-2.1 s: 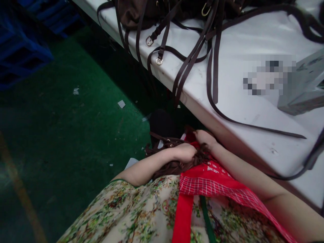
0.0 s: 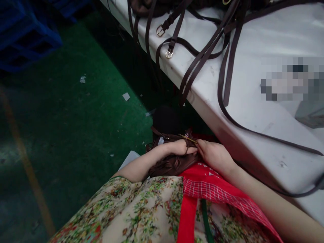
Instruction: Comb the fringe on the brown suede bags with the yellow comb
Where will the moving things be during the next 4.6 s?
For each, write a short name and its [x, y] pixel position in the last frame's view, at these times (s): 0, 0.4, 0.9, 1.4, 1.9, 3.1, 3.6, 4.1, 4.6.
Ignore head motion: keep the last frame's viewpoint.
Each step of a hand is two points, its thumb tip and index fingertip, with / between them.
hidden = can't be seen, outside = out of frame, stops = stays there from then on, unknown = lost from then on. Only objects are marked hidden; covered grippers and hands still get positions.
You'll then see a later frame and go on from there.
yellow comb: [190, 139] [196, 136] [193, 143] [190, 139] [199, 132] [201, 121] [192, 123] [174, 131] [177, 126]
brown suede fringed bag: [172, 159] [172, 159] [173, 159] [170, 159] [171, 156] [171, 155] [171, 151] [166, 151] [165, 149]
left hand: [199, 152]/[195, 155] [200, 159]/[199, 159] [199, 154]/[199, 152] [199, 152]/[197, 156] [195, 156]/[193, 157] [186, 151]/[187, 142] [177, 128]/[179, 130] [183, 123]/[185, 124] [169, 121]/[164, 128]
right hand: [198, 147]/[199, 148] [200, 141]/[201, 145] [199, 149]/[200, 150] [196, 145]/[199, 149] [205, 137]/[205, 143] [206, 129]/[206, 137] [194, 135]/[192, 132] [185, 135]/[178, 129] [187, 131]/[180, 122]

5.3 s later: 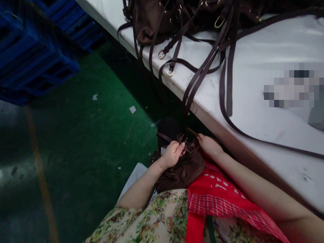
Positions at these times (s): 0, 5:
left hand: [184, 144]/[183, 153] outside

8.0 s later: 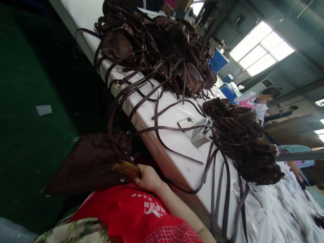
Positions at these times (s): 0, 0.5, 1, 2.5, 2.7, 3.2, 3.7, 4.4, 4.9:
yellow comb: [127, 169] [124, 170] [143, 159] [118, 141] [116, 145] [94, 189] [116, 131] [106, 119] [134, 136]
brown suede fringed bag: [94, 165] [90, 164] [107, 162] [97, 157] [96, 155] [66, 169] [40, 191] [24, 223] [117, 192]
right hand: [133, 180]/[134, 177] [129, 183]/[130, 179] [144, 172]/[143, 164] [113, 151]/[114, 144] [108, 158]/[107, 150] [93, 199]/[95, 192] [107, 148]/[110, 143] [98, 150]/[96, 140] [132, 159]/[128, 152]

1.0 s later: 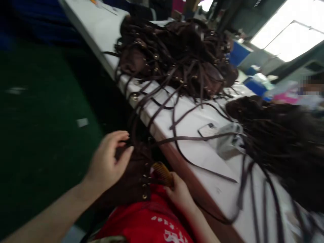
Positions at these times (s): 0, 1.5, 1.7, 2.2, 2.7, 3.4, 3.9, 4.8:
yellow comb: [164, 173] [138, 154] [137, 159] [117, 225] [136, 148] [124, 149] [155, 158] [140, 161]
brown suede fringed bag: [129, 177] [121, 172] [119, 171] [93, 194] [73, 213] outside [141, 224] [110, 195]
left hand: [133, 149]/[131, 140] [129, 164]/[134, 162] [126, 175]/[137, 171] [146, 168]/[143, 179] [118, 155]/[115, 156] [83, 170]/[67, 174] [146, 214]/[148, 203] [134, 169]/[126, 174]
right hand: [167, 190]/[164, 180] [134, 166]/[135, 157] [130, 174]/[129, 164] [116, 238]/[118, 230] [129, 167]/[131, 161] [118, 185]/[116, 172] [154, 185]/[150, 176] [128, 173]/[131, 173]

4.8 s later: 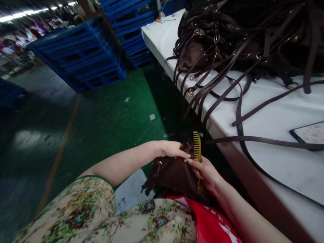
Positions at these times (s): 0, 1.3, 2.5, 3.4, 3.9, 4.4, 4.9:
yellow comb: [197, 154] [209, 147] [219, 161] [194, 162] [202, 153] [201, 162] [197, 161]
brown suede fringed bag: [175, 173] [189, 181] [181, 190] [187, 181] [190, 179] [190, 185] [189, 180]
left hand: [193, 159]/[186, 161] [186, 148]/[184, 159] [193, 190]/[190, 186] [204, 173]/[200, 182] [210, 182]/[201, 186] [200, 163]/[193, 172] [206, 177]/[205, 186]
right hand: [188, 161]/[189, 162] [199, 161]/[201, 157] [205, 160]/[208, 170] [203, 171]/[202, 175] [209, 163]/[208, 165] [211, 171]/[213, 177] [211, 171]/[208, 169]

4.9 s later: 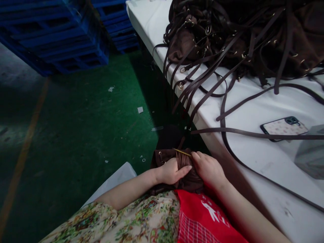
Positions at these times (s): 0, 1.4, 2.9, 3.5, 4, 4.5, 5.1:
yellow comb: [184, 153] [185, 172] [206, 134] [187, 161] [189, 145] [191, 166] [186, 162]
brown suede fringed bag: [176, 171] [169, 167] [175, 174] [171, 174] [171, 170] [171, 173] [170, 173]
left hand: [192, 168]/[190, 176] [163, 137]/[159, 143] [193, 169]/[193, 176] [191, 170]/[191, 176] [198, 179]/[189, 184] [187, 161]/[186, 168] [190, 165]/[187, 175]
right hand: [196, 162]/[193, 160] [196, 176]/[190, 167] [203, 143]/[205, 143] [195, 169]/[192, 167] [195, 155]/[195, 158] [198, 176]/[193, 169] [196, 172]/[192, 166]

